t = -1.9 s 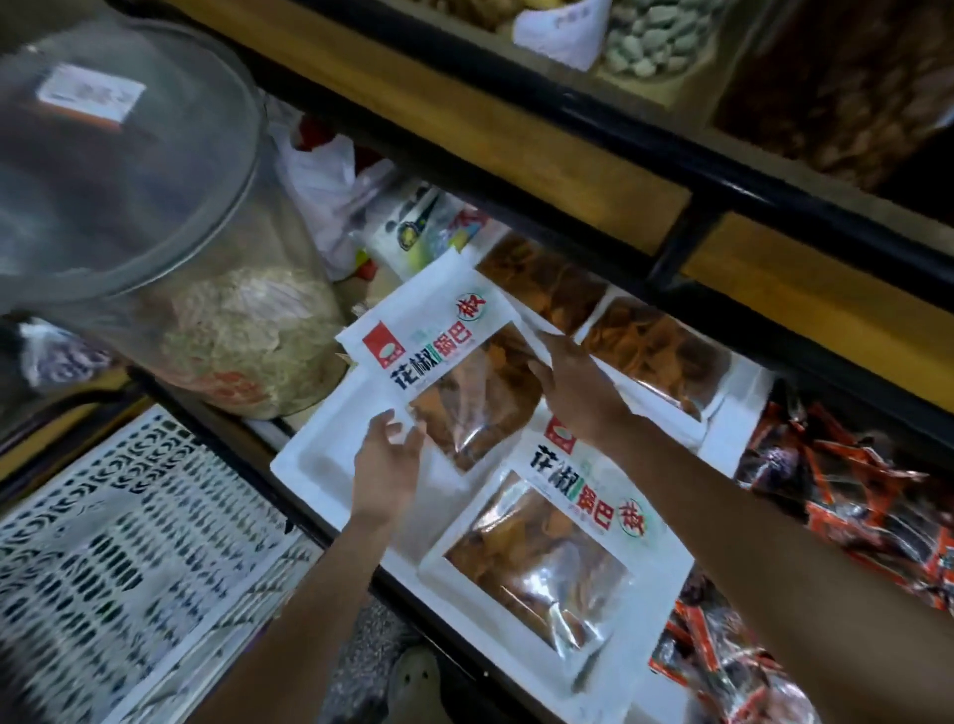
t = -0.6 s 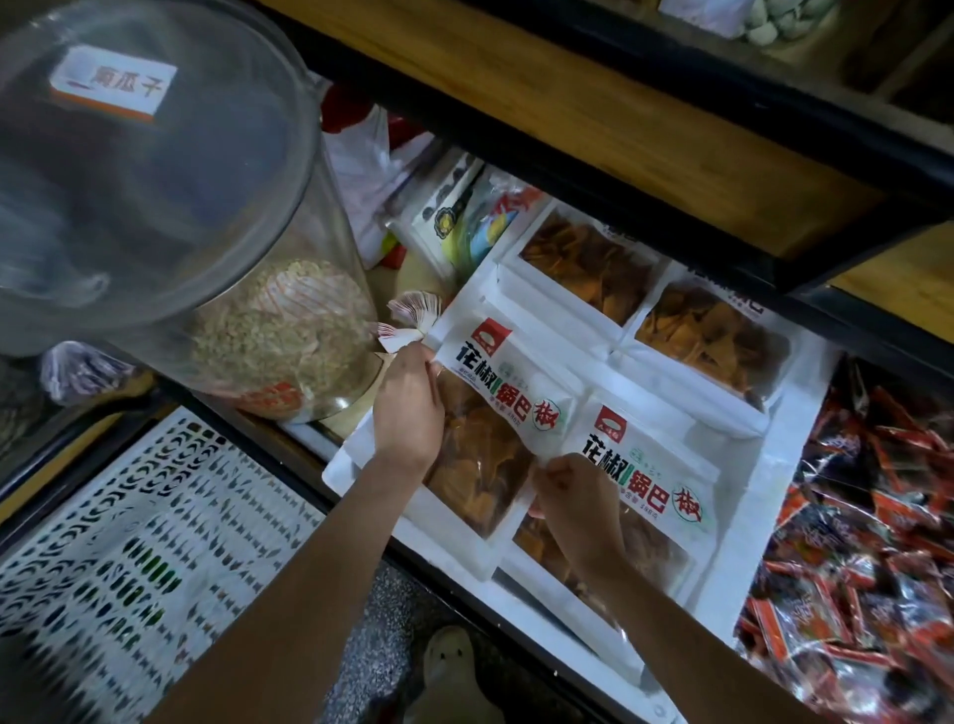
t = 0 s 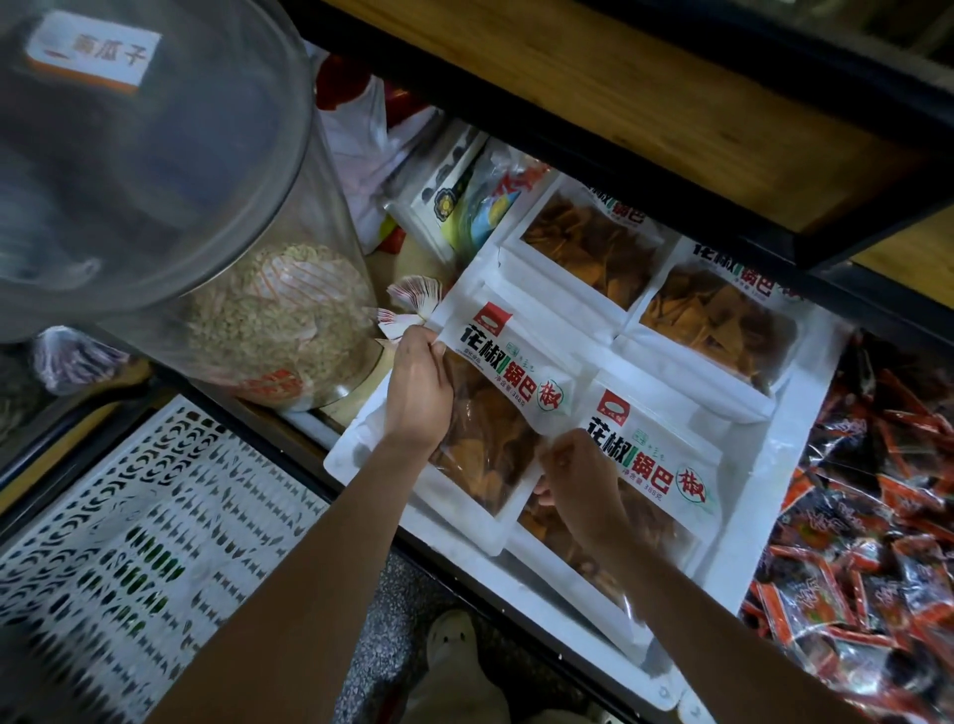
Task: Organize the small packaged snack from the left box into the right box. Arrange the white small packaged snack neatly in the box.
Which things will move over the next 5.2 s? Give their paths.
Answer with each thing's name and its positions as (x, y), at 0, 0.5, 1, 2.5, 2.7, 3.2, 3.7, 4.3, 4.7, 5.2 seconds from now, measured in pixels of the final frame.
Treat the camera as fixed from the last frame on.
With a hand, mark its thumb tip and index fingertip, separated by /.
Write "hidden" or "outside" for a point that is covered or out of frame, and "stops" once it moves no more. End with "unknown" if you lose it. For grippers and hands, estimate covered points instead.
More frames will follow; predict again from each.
white bag of rice crisps: (634, 522) (634, 522) (634, 522) (637, 521) (641, 519) (651, 535) hidden hidden hidden hidden
left hand: (435, 335)/(440, 346) (408, 390)/(394, 397) (407, 409)/(396, 410) (561, 593)/(583, 554) (563, 581)/(586, 550) outside/(792, 704) outside outside outside outside
right hand: (540, 445)/(548, 450) (529, 343)/(537, 324) (550, 324)/(546, 313) (662, 418)/(652, 399) (683, 466)/(682, 417) outside outside outside outside outside

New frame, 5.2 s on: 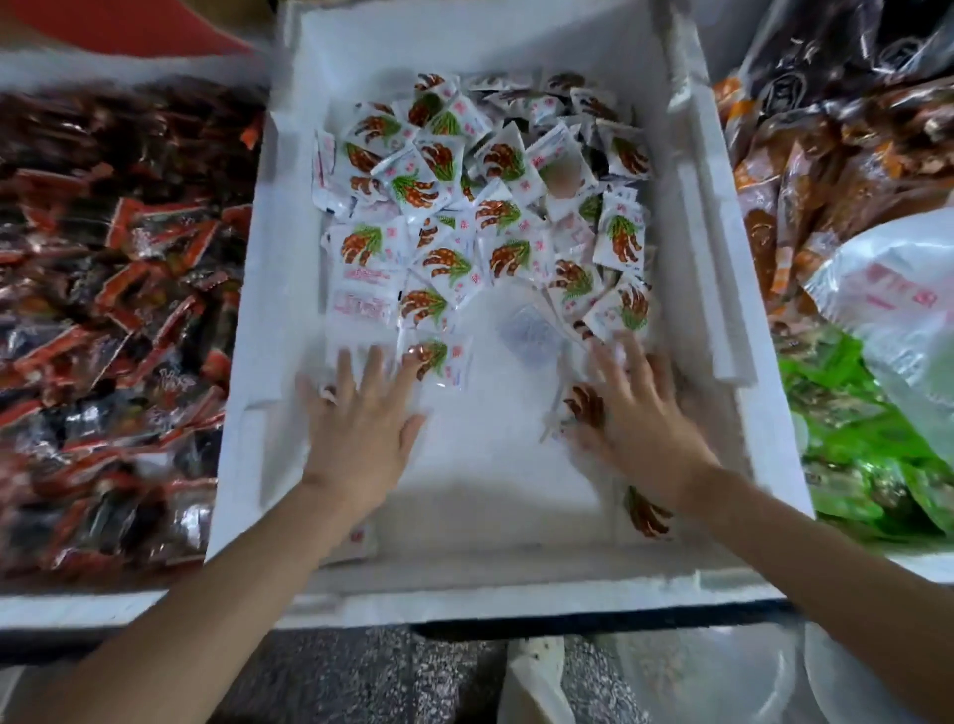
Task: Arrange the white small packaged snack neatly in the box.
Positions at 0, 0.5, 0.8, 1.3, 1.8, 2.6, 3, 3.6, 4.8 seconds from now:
small white snack packet: hidden hidden hidden hidden hidden (435, 377) (430, 427) (381, 426) (276, 446)
small white snack packet: hidden hidden hidden hidden hidden (346, 438) (346, 438) hidden (365, 446)
small white snack packet: hidden hidden hidden hidden hidden (471, 414) (470, 451) stops
left hand: (410, 433)/(399, 370) (340, 522)/(370, 436) (370, 448)/(389, 388) (438, 432)/(448, 370) (461, 289)/(470, 251) (418, 383)/(424, 355) (441, 429)/(442, 418) (390, 423)/(383, 411) (298, 439)/(279, 421)
right hand: (567, 427)/(596, 342) (601, 510)/(580, 426) (556, 408)/(538, 334) (530, 400)/(525, 343) (510, 267)/(499, 216) (442, 423)/(450, 335) (432, 380)/(444, 363) (441, 403)/(430, 390) (354, 501)/(344, 456)

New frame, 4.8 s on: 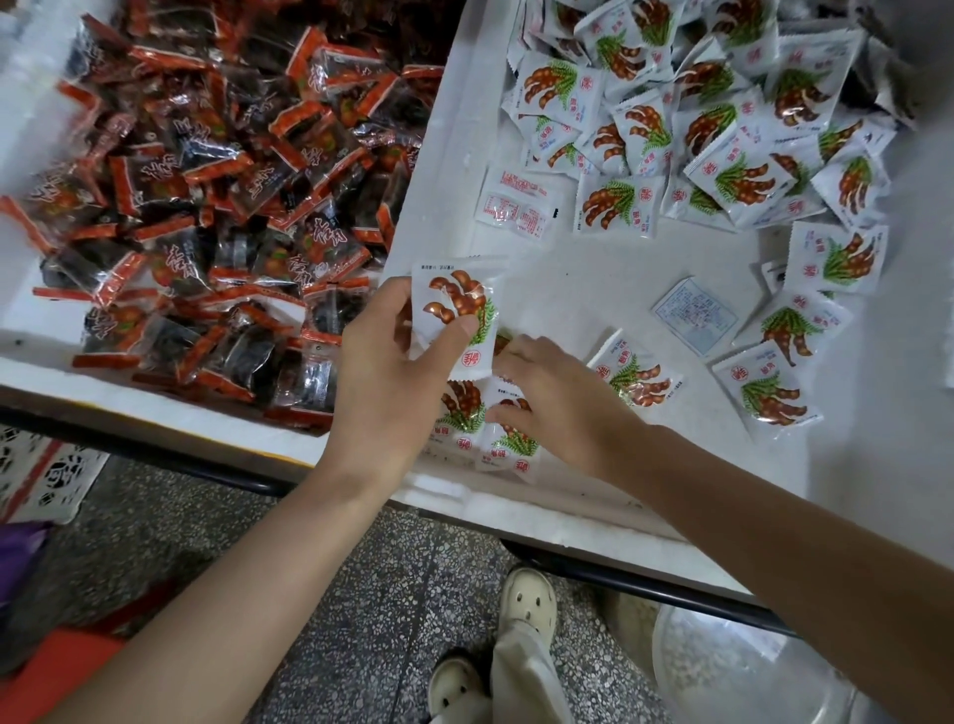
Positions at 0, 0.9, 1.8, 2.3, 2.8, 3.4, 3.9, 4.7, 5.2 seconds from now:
small white snack packet: (455, 313) (481, 316) (568, 337) (601, 343) (640, 357) (664, 366) (687, 384) (809, 495) (797, 479)
small white snack packet: (507, 351) (596, 329) (582, 449) stops
small white snack packet: (637, 376) (637, 376) (629, 374) (664, 467) (643, 469) stops
small white snack packet: (765, 391) (765, 391) (765, 391) (765, 391) (765, 391) (783, 419) (714, 483) stops
left hand: (474, 314)/(469, 285) (489, 318)/(488, 296) (568, 335)/(564, 327) (598, 345)/(586, 337) (633, 358)/(613, 364) (656, 371)/(633, 376) (663, 385)/(671, 368) (652, 474)/(717, 441) (705, 386)/(729, 339)
right hand: (480, 404)/(475, 357) (612, 316)/(632, 304) (618, 383)/(633, 336) (665, 437)/(695, 453) (671, 418)/(673, 394) (746, 390)/(774, 396) (695, 440)/(703, 422) (799, 453)/(790, 466) (786, 366)/(817, 295)

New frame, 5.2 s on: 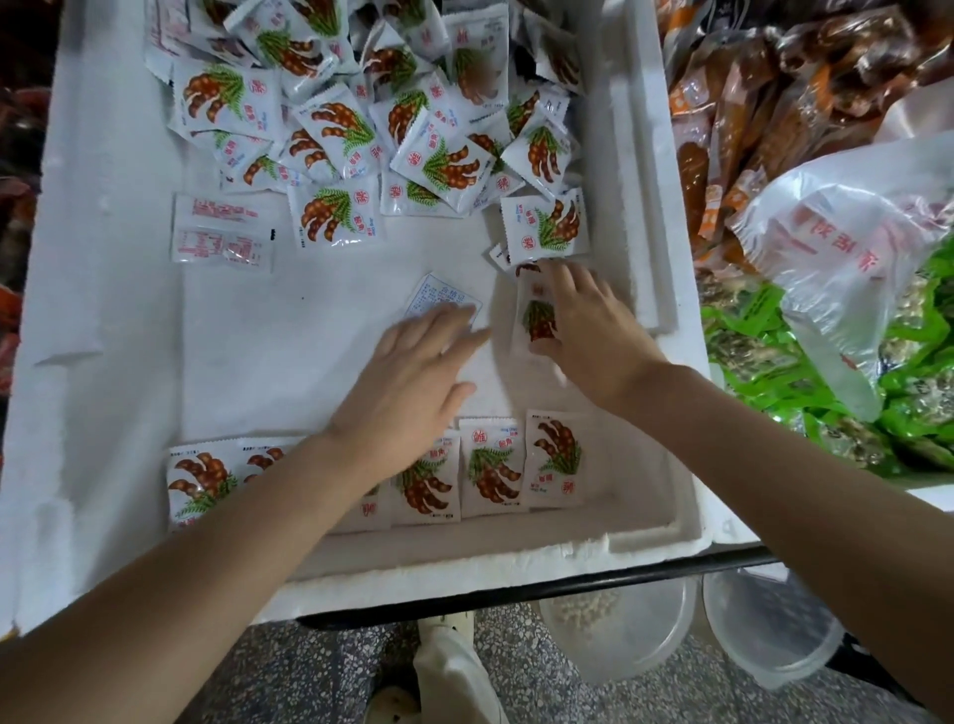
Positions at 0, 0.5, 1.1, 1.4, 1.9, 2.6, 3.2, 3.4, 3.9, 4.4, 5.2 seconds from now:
small white snack packet: (537, 313) (464, 302) (352, 308) (315, 323) (274, 375) hidden hidden hidden hidden hidden hidden
small white snack packet: (546, 227) (546, 227) (523, 227) (511, 264) (378, 343) (288, 382) (259, 388) stops
small white snack packet: (443, 161) (443, 161) (443, 161) (443, 161) (443, 161) (443, 161) (443, 161) (443, 161) (430, 157) (390, 218) (356, 388)
small white snack packet: (334, 213) (334, 213) (334, 213) (334, 213) (334, 213) (334, 213) (334, 213) (334, 213) (349, 209) (324, 215) (237, 336)
left hand: (463, 380)/(475, 326) (481, 312)/(472, 284) (360, 298)/(357, 285) (323, 317)/(321, 304) (267, 377)/(239, 307) (236, 386)/(244, 305) (205, 423)/(226, 340) (219, 426)/(233, 357) (334, 221)/(329, 155) (304, 223)/(294, 204) (231, 332)/(222, 311)
right hand: (529, 340)/(538, 266) (478, 290)/(477, 254) (528, 256)/(526, 172) (507, 254)/(524, 222) (389, 317)/(403, 303) (314, 358)/(330, 340) (296, 362)/(300, 336) (303, 348)/(306, 301) (440, 171)/(441, 132) (396, 217)/(425, 238) (365, 363)/(385, 331)

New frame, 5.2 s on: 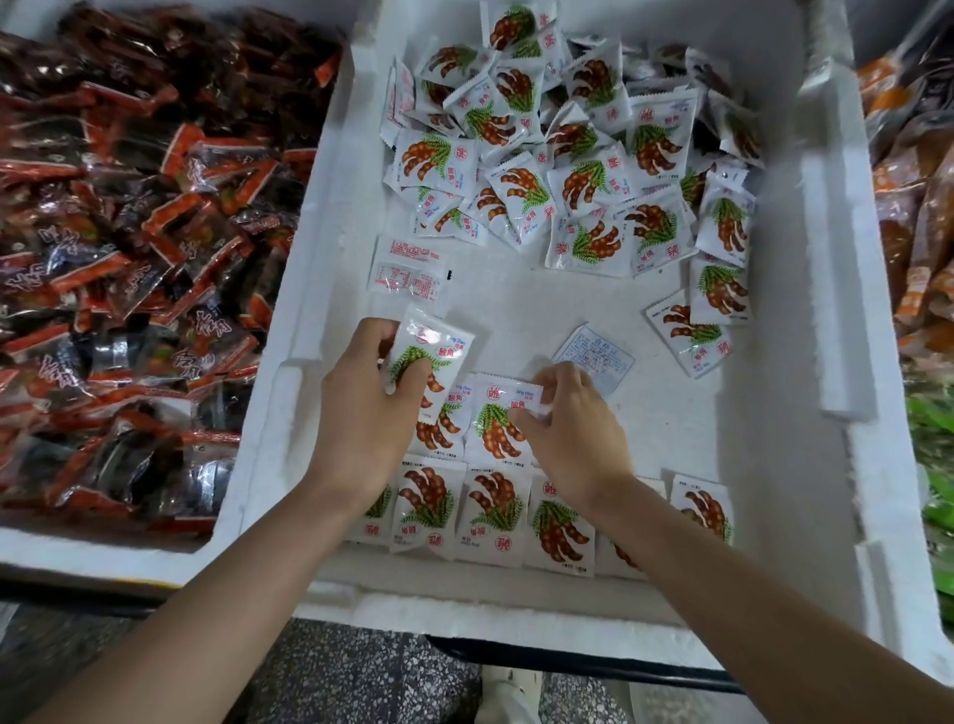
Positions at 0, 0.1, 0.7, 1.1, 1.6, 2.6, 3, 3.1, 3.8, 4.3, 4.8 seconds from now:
small white snack packet: (426, 361) (447, 373) (612, 405) (569, 425) stops
small white snack packet: (589, 242) (589, 242) (589, 242) (589, 242) (589, 242) (640, 359) (632, 429) stops
small white snack packet: (522, 191) (522, 191) (522, 191) (522, 191) (522, 191) (538, 251) (545, 327) (551, 339) (581, 361) (718, 416) (700, 423)
left hand: (424, 357)/(421, 339) (444, 373)/(446, 350) (508, 448)/(533, 391) (496, 473)/(519, 410) (512, 301)/(510, 236) (540, 263)/(519, 231) (545, 335)/(528, 306) (549, 345)/(534, 318) (581, 371)/(580, 341) (648, 437)/(662, 371) (626, 461)/(644, 411)
right hand: (518, 401)/(537, 372) (517, 380)/(533, 355) (598, 372)/(609, 377) (560, 398)/(561, 389) (592, 287)/(594, 239) (645, 354)/(649, 356) (643, 421)/(654, 430) (644, 425)/(658, 424) (649, 412)/(666, 370) (727, 385)/(727, 375) (724, 463)/(705, 391)

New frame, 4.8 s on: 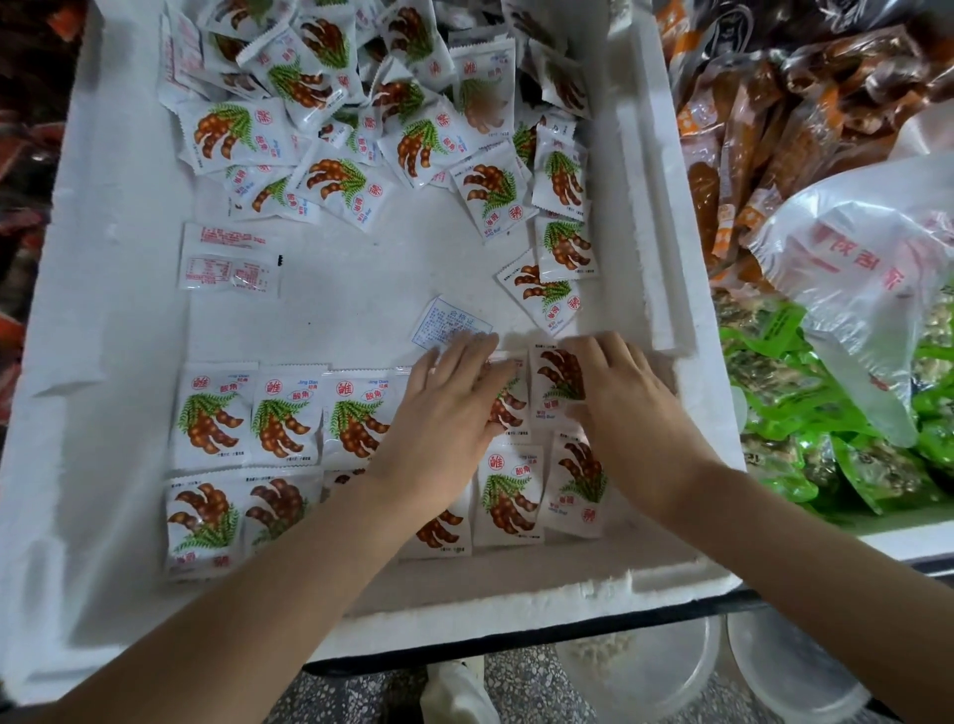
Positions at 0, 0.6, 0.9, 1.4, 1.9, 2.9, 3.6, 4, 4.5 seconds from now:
small white snack packet: (556, 381) (577, 392) (554, 399) (538, 407) stops
small white snack packet: (230, 257) (230, 257) (230, 257) (230, 257) (214, 257) outside outside outside outside
small white snack packet: (343, 185) (343, 185) (343, 185) (343, 185) (336, 206) (136, 274) (121, 307) (129, 329) (18, 376)
small white snack packet: (237, 133) (237, 133) (237, 133) (237, 133) (237, 133) (237, 133) (243, 260) (247, 305) (214, 508)
small white snack packet: (270, 193) (270, 193) (270, 193) (270, 193) (270, 193) (253, 192) hidden hidden (130, 307)
left hand: (493, 431)/(505, 378) (471, 522)/(501, 472) (485, 487)/(511, 449) (295, 281)/(253, 218) (220, 246)/(218, 226) (113, 255)/(27, 230) (91, 299)/(44, 286) (89, 320)/(64, 308) outside
right hand: (581, 417)/(555, 349) (556, 489)/(521, 409) (529, 419)/(519, 351) (380, 235)/(379, 155) (324, 225)/(354, 215) (253, 205)/(242, 130) (253, 283)/(226, 228) (231, 304)/(235, 267) (202, 498)/(224, 454)

